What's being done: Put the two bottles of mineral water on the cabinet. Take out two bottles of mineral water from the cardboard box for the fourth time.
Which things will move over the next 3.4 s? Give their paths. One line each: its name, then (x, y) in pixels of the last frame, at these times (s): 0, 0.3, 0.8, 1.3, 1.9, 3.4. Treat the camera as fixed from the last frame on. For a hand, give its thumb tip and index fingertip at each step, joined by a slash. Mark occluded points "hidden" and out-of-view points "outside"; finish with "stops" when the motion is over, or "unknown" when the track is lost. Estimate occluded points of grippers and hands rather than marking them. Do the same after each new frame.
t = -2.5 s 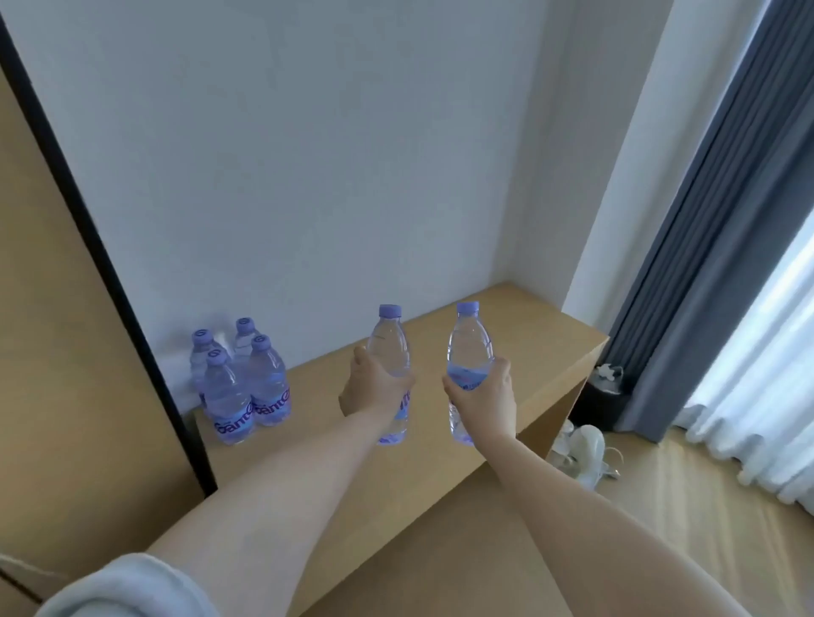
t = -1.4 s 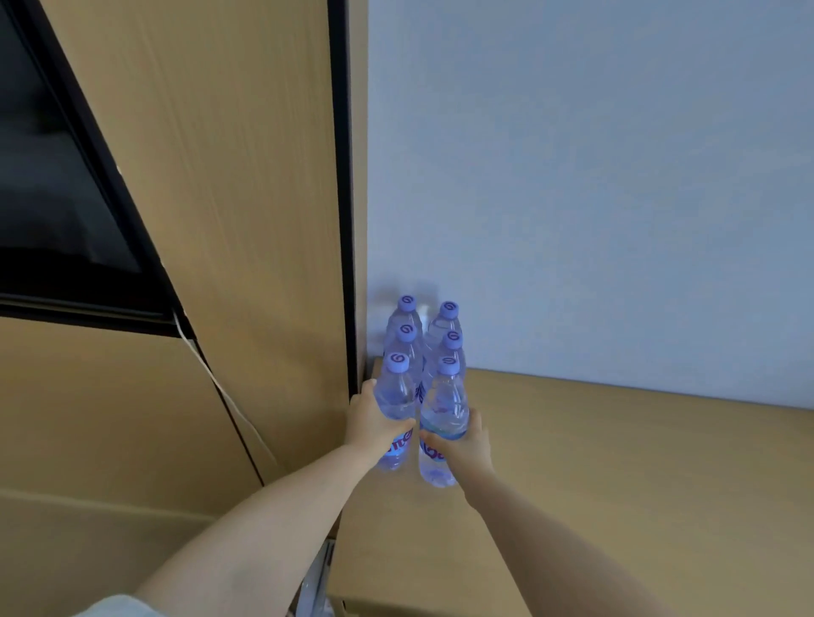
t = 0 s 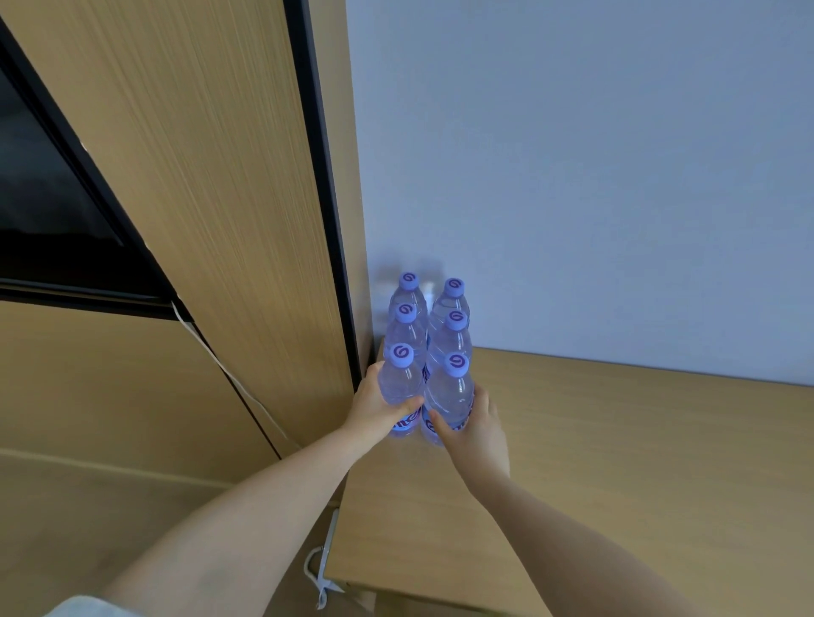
left hand: (428, 396)/(415, 368) (428, 396)/(416, 369) (370, 428)/(364, 413) (195, 511)/(213, 510) outside outside
right hand: (430, 408)/(460, 390) (427, 410)/(459, 385) (442, 465)/(450, 459) (283, 480)/(301, 461) outside outside

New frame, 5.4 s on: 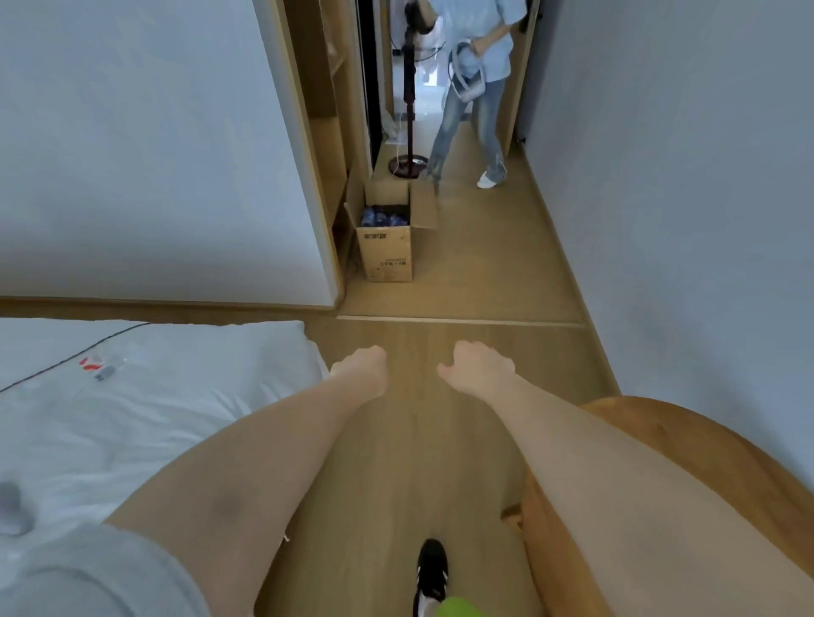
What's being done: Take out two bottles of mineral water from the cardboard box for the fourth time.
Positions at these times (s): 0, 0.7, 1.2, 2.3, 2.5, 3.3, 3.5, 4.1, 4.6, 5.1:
clear water bottle with purple cap: hidden hidden hidden hidden hidden (394, 158) (394, 158) (392, 211) (394, 216) (393, 201)
left hand: (369, 371)/(373, 372) (394, 214)/(393, 219) (410, 170)/(410, 176) (385, 118)/(386, 113) (372, 120)/(376, 120) (378, 151)/(382, 150) (381, 170)/(384, 175) (394, 216)/(397, 221) (396, 222)/(398, 226) (399, 206)/(402, 210)
right hand: (440, 360)/(459, 361) (432, 210)/(443, 215) (436, 162)/(447, 173) (404, 110)/(411, 113) (389, 113)/(396, 115) (385, 144)/(388, 142) (385, 164)/(388, 159) (393, 215)/(391, 212) (394, 221)/(390, 218) (395, 206)/(392, 204)

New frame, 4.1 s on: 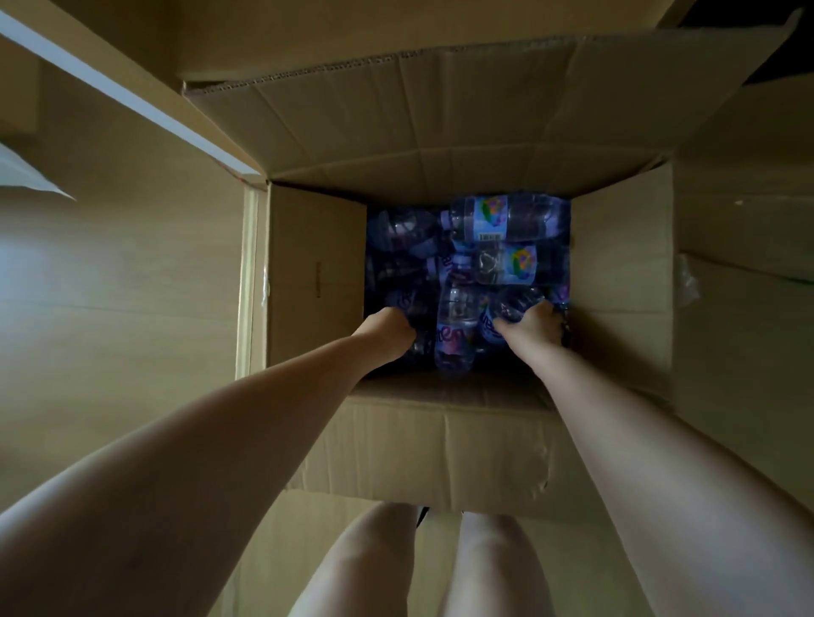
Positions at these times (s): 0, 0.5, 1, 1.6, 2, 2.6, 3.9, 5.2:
clear water bottle with purple cap: (515, 313) (511, 319) (496, 323) (425, 287) (396, 256) (399, 288) (407, 284) (385, 277)
clear water bottle with colorful label: (506, 265) (506, 265) (506, 265) (506, 265) (506, 265) (506, 265) (498, 291) (472, 316)
left hand: (403, 325)/(403, 331) (411, 328)/(411, 335) (433, 349)/(431, 360) (404, 259)/(452, 296) (424, 267)/(395, 268) (428, 293)/(392, 282) (426, 305)/(400, 273) (410, 296)/(383, 267)
right hand: (491, 317)/(543, 306) (484, 318)/(533, 301) (459, 330)/(506, 316) (430, 274)/(429, 287) (436, 269)/(427, 295) (427, 280)/(420, 310) (501, 327)/(485, 275) (455, 316)/(492, 296)

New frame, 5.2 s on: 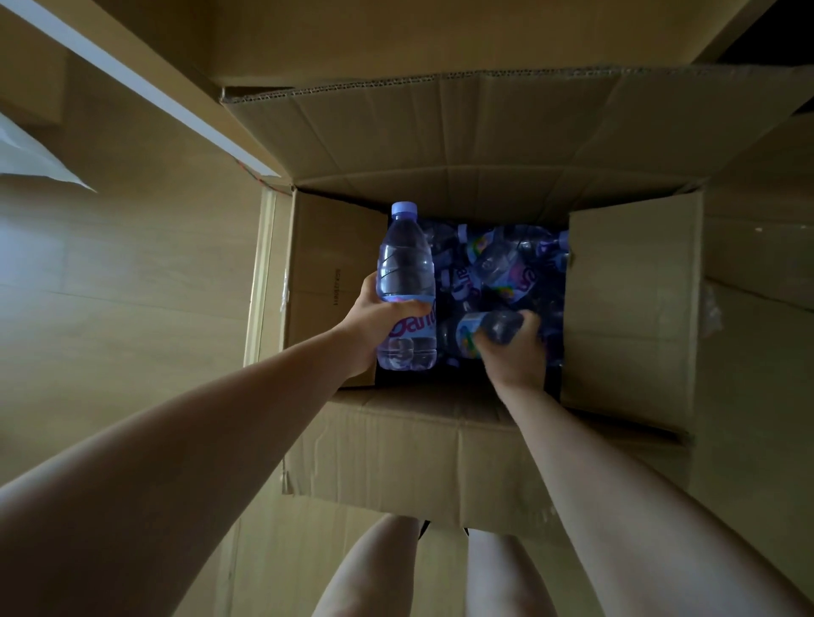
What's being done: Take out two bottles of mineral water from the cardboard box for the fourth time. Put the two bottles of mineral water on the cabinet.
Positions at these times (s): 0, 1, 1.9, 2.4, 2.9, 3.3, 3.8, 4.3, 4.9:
clear water bottle with purple cap: (406, 289) (419, 312) (416, 305) (433, 313) (408, 319) (379, 295) outside hidden hidden
clear water bottle with colorful label: (490, 332) (476, 343) (467, 300) (476, 322) (472, 315) (464, 297) (84, 141) hidden hidden
left hand: (429, 310)/(402, 278) (439, 329)/(415, 301) (439, 318)/(427, 307) (457, 327)/(433, 313) (441, 327)/(433, 332) (422, 342)/(367, 309) (12, 369)/outside unknown
right hand: (472, 331)/(509, 312) (466, 373)/(474, 324) (474, 300)/(462, 306) (466, 322)/(458, 336) (446, 321)/(450, 320) (425, 319)/(483, 308) outside/(251, 160) unknown

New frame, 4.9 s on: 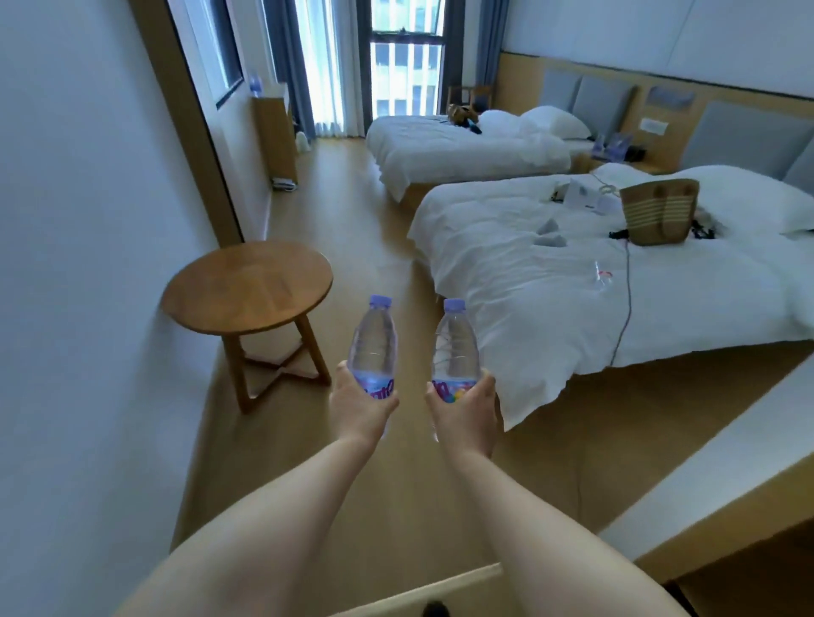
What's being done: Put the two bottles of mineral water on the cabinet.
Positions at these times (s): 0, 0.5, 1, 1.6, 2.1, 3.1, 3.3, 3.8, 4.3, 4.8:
clear water bottle with purple cap: (374, 364) (351, 259) (340, 194) (343, 155) (353, 138) (327, 104) (325, 95) (315, 87) (311, 79) (307, 70)
clear water bottle with colorful label: (454, 368) (402, 257) (382, 193) (375, 150) (380, 133) (350, 102) (346, 96) (332, 87) (328, 80) (324, 71)
left hand: (398, 391)/(360, 364) (371, 273)/(340, 261) (356, 206)/(334, 197) (355, 163)/(337, 157) (364, 144)/(347, 142) (335, 108)/(322, 107) (333, 100)/(321, 98) (322, 91)/(313, 89) (317, 83)/(309, 81) (312, 74)/(305, 71)
right hand: (430, 381)/(475, 369) (385, 267)/(415, 256) (369, 200)/(393, 193) (364, 155)/(384, 150) (371, 137)/(387, 133) (345, 105)/(356, 103) (342, 98)/(351, 97) (329, 90)/(337, 87) (324, 82)/(332, 82) (321, 73)/(327, 73)

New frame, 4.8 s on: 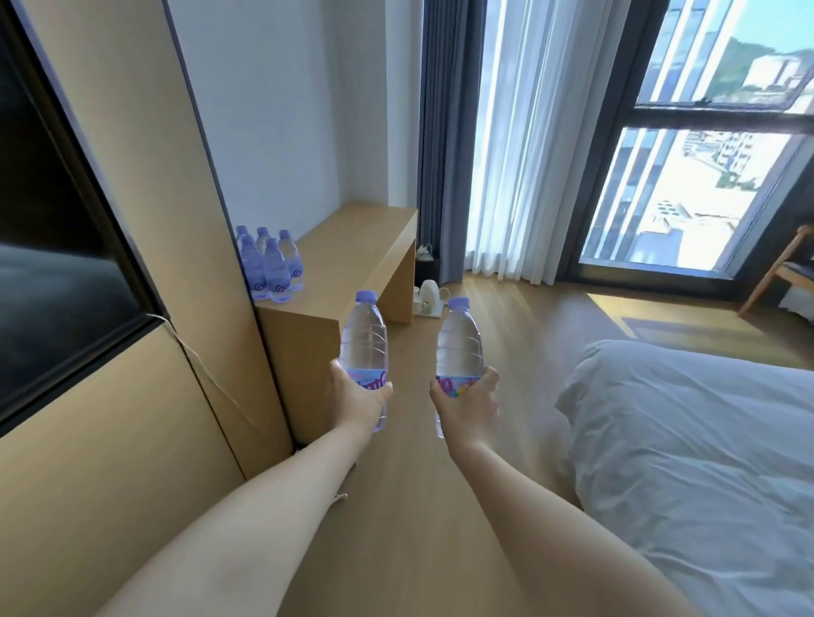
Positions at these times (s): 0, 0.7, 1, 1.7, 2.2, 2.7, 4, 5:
clear water bottle with purple cap: (364, 360) (373, 239) (363, 237) (322, 234) (305, 230) (280, 239) (266, 239) (267, 240)
clear water bottle with colorful label: (459, 366) (423, 246) (399, 234) (341, 225) (315, 230) (295, 230) (275, 232) (277, 233)
left hand: (387, 381)/(352, 364) (388, 254)/(362, 247) (375, 248)/(350, 244) (335, 240)/(315, 246) (315, 244)/(314, 245) (292, 250)/(280, 244) (273, 245)/(264, 242) (302, 264)/(308, 259)
right hand: (434, 379)/(473, 372) (412, 255)/(432, 252) (391, 244)/(405, 240) (337, 235)/(345, 230) (315, 241)/(316, 235) (299, 244)/(293, 239) (279, 244)/(275, 243) (303, 253)/(308, 250)

